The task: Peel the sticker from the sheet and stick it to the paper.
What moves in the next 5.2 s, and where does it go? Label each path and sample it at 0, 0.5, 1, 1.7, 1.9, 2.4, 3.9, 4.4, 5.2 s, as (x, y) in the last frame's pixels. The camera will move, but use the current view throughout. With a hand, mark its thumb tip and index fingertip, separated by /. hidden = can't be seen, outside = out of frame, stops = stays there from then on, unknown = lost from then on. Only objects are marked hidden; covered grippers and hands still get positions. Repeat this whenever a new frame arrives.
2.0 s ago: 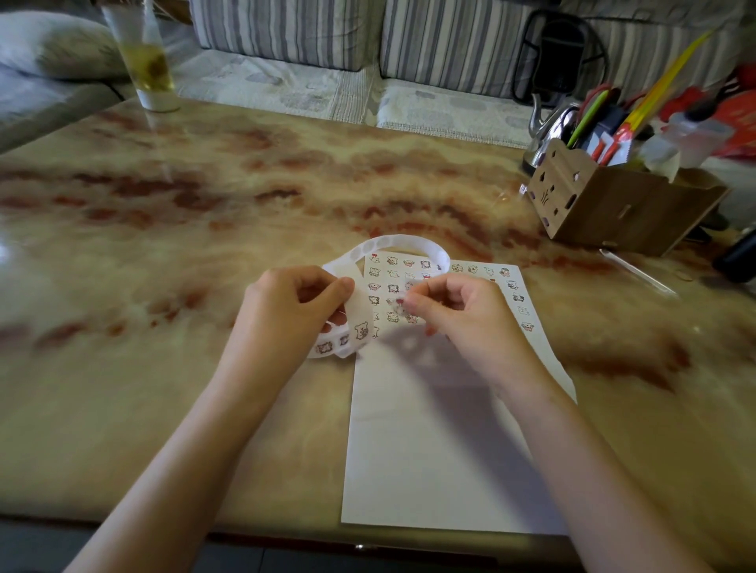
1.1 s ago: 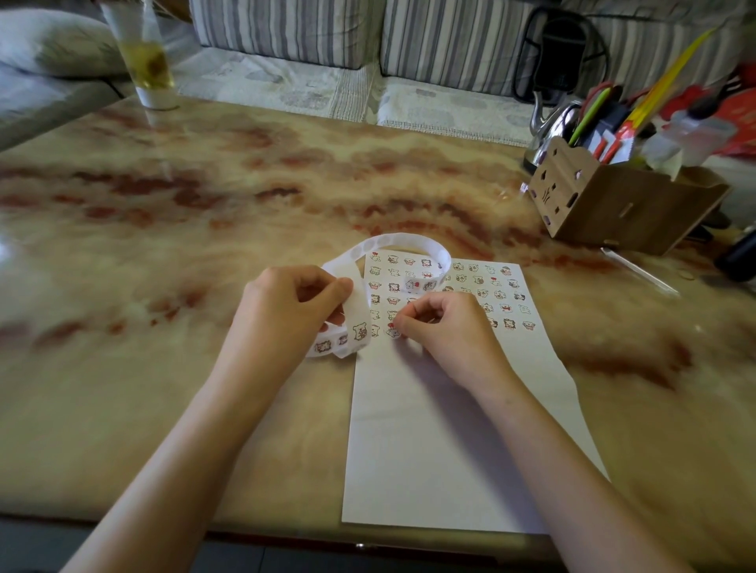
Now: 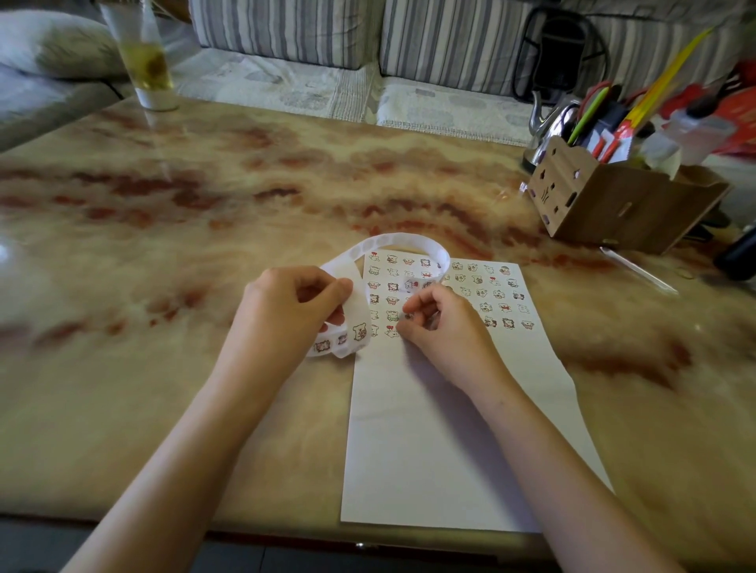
long white sticker backing strip: (352, 278) (352, 277) (357, 269) (365, 280) (363, 267) (359, 263) (348, 273) stops
small round cartoon sticker: (360, 332) (361, 331) (363, 323) (370, 306) (374, 307) (371, 301) (414, 327) (414, 331) (412, 333)
left hand: (344, 278)/(352, 300) (343, 279)/(350, 299) (346, 273)/(356, 292) (349, 251)/(364, 289) (367, 276)/(372, 302) (366, 277)/(376, 295) (348, 281)/(355, 304) stops
right hand: (398, 321)/(403, 310) (386, 321)/(403, 311) (401, 279)/(395, 292) (378, 291)/(382, 283) (381, 289)/(384, 284) (375, 294)/(376, 289) (420, 322)/(417, 328) (416, 321)/(416, 330) (408, 326)/(416, 327)

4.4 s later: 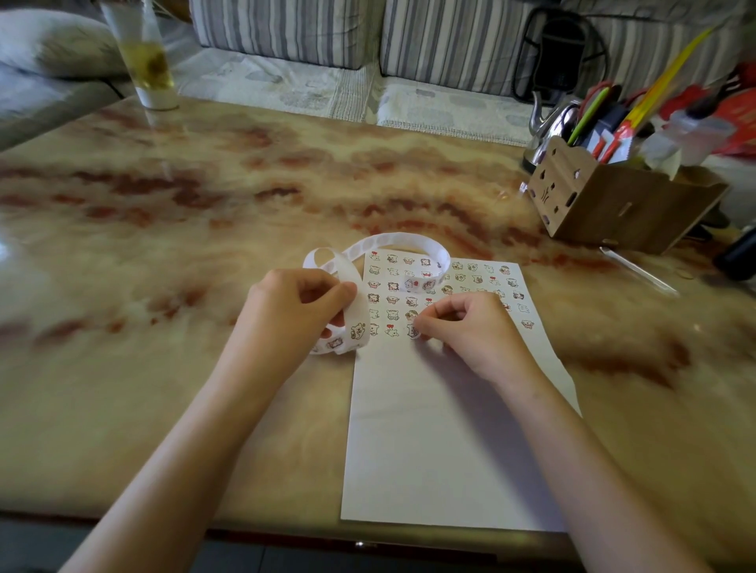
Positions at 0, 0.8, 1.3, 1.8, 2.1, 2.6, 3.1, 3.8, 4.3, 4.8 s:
long white sticker backing strip: (350, 272) (351, 271) (351, 271) (356, 268) (363, 266) (373, 280) (355, 253) (357, 264) (356, 273) (355, 274)
small round cartoon sticker: (357, 332) (359, 332) (359, 332) (364, 324) (372, 320) (374, 308) (378, 306) (377, 310) (449, 318) (433, 331)
left hand: (349, 282)/(356, 302) (350, 282)/(357, 303) (350, 282)/(360, 305) (352, 275)/(362, 294) (360, 274)/(370, 294) (361, 258)/(374, 291) (375, 285)/(383, 301) (367, 285)/(373, 305) (359, 284)/(367, 301) (358, 284)/(366, 301)
right hand: (416, 320)/(416, 329) (408, 326)/(416, 326) (403, 320)/(427, 311) (419, 324)/(425, 314) (405, 282)/(406, 285) (381, 301)/(385, 293) (384, 299)/(383, 293) (384, 305)/(387, 306) (449, 311)/(450, 311) (434, 325)/(432, 329)

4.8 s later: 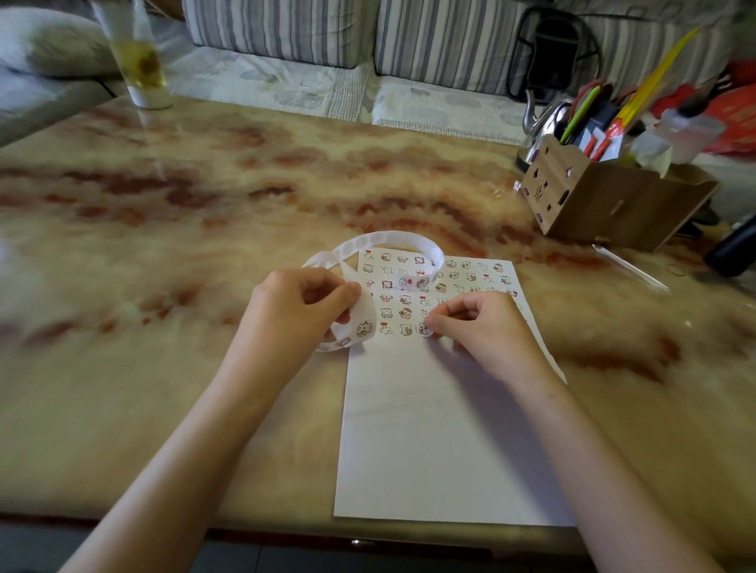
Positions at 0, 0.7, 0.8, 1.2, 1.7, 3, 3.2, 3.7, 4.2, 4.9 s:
long white sticker backing strip: (348, 272) (350, 272) (350, 272) (350, 272) (352, 273) (369, 278) (370, 281) (353, 253) (349, 256) (357, 274)
small round cartoon sticker: (365, 328) (365, 328) (365, 328) (365, 329) (365, 330) (373, 313) (371, 312) (377, 305) (377, 309) (455, 320)
left hand: (351, 282)/(359, 299) (353, 282)/(359, 302) (353, 282)/(358, 302) (355, 282)/(360, 303) (355, 284)/(361, 303) (357, 268)/(368, 284) (357, 263)/(370, 285) (371, 281)/(380, 296) (366, 283)/(377, 299) (355, 281)/(362, 299)
right hand: (428, 323)/(426, 326) (432, 323)/(428, 327) (430, 322)/(425, 327) (422, 326)/(428, 326) (419, 324)/(441, 307) (382, 306)/(388, 299) (378, 309)/(380, 300) (382, 302)/(381, 296) (385, 305)/(385, 305) (456, 316)/(460, 315)

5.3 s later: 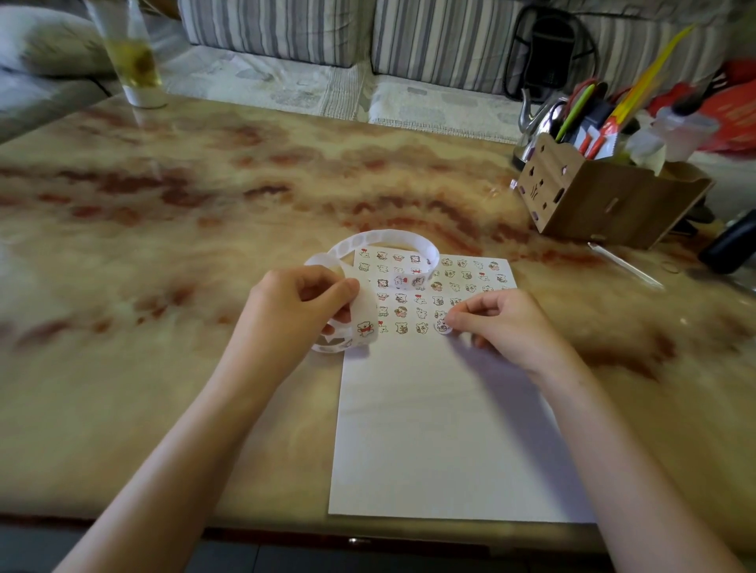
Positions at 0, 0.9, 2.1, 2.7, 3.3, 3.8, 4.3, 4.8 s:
long white sticker backing strip: (352, 273) (353, 273) (362, 276) (368, 278) (366, 272) (359, 272) stops
small round cartoon sticker: (365, 328) (366, 329) (367, 320) (372, 308) (377, 309) (403, 288) (469, 320) (463, 329)
left hand: (348, 281)/(355, 299) (351, 281)/(359, 299) (348, 273)/(359, 286) (355, 260)/(367, 288) (373, 285)/(382, 305) (354, 282)/(359, 305) stops
right hand: (446, 319)/(446, 320) (441, 325)/(446, 324) (445, 299)/(448, 298) (376, 306)/(376, 296) (383, 307)/(385, 303) (409, 289)/(409, 287) (471, 313)/(473, 315) (465, 322)/(465, 324)

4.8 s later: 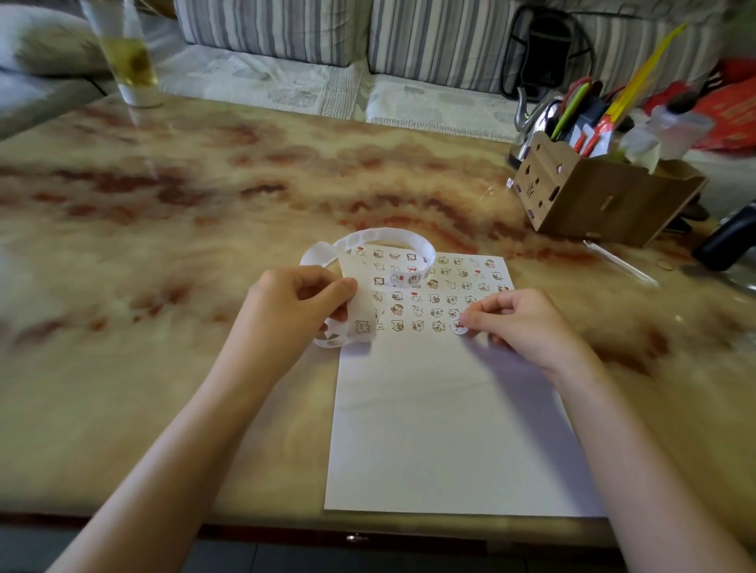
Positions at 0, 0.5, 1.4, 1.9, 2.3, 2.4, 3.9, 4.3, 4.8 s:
long white sticker backing strip: (356, 272) (357, 272) (359, 271) (365, 272) stops
small round cartoon sticker: (363, 326) (362, 326) (366, 326) (372, 312) (374, 305) (376, 303) (380, 305) stops
left hand: (346, 278)/(353, 302) (346, 278)/(353, 302) (349, 278)/(359, 301) (351, 266)/(365, 279) (361, 257)/(375, 296) (365, 257)/(376, 297) (368, 278)/(384, 300) (366, 277)/(384, 299) (362, 281)/(380, 301)
right hand: (461, 319)/(461, 321) (460, 323)/(459, 323) (455, 324)/(466, 312) (388, 304)/(394, 296) (378, 306)/(379, 296) (380, 303)/(382, 292) (387, 305)/(386, 297) stops

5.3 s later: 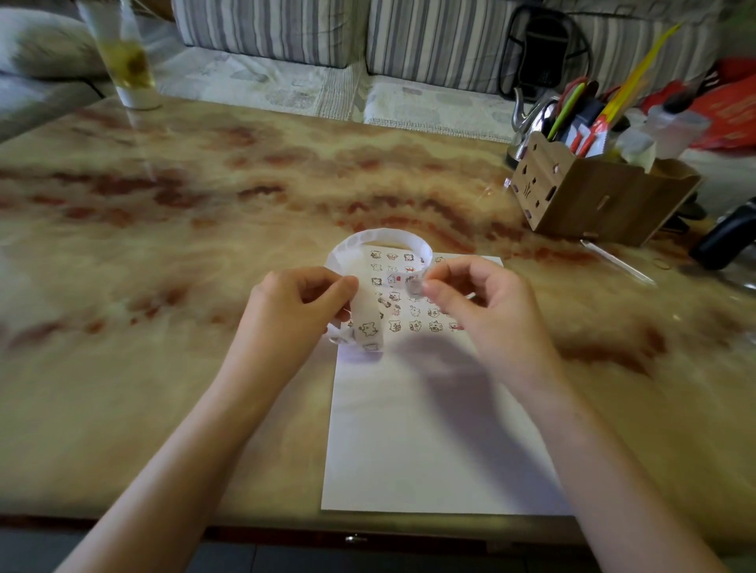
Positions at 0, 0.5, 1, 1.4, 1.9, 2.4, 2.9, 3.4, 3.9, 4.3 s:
long white sticker backing strip: (359, 274) (360, 275) (358, 276) (358, 276) (360, 276) (359, 276) (361, 276) (367, 280) (373, 281) (378, 273)
small round cartoon sticker: (415, 285) (480, 322) (477, 324) (476, 327) (475, 327) (474, 327) (473, 327) (472, 327) hidden hidden
left hand: (346, 278)/(361, 297) (346, 278)/(358, 298) (344, 275)/(358, 296) (345, 275)/(357, 296) (345, 275)/(359, 296) (346, 275)/(361, 296) (347, 278)/(362, 297) (350, 271)/(365, 291) (356, 266)/(371, 290) (380, 287)/(390, 302)
right hand: (418, 282)/(423, 284) (482, 317)/(484, 318) (478, 318)/(477, 319) (476, 320)/(478, 322) (474, 323)/(475, 326) (473, 322)/(488, 311) (474, 320)/(489, 312) (486, 294)/(488, 301) (382, 318)/(386, 306) (395, 301)/(397, 291)

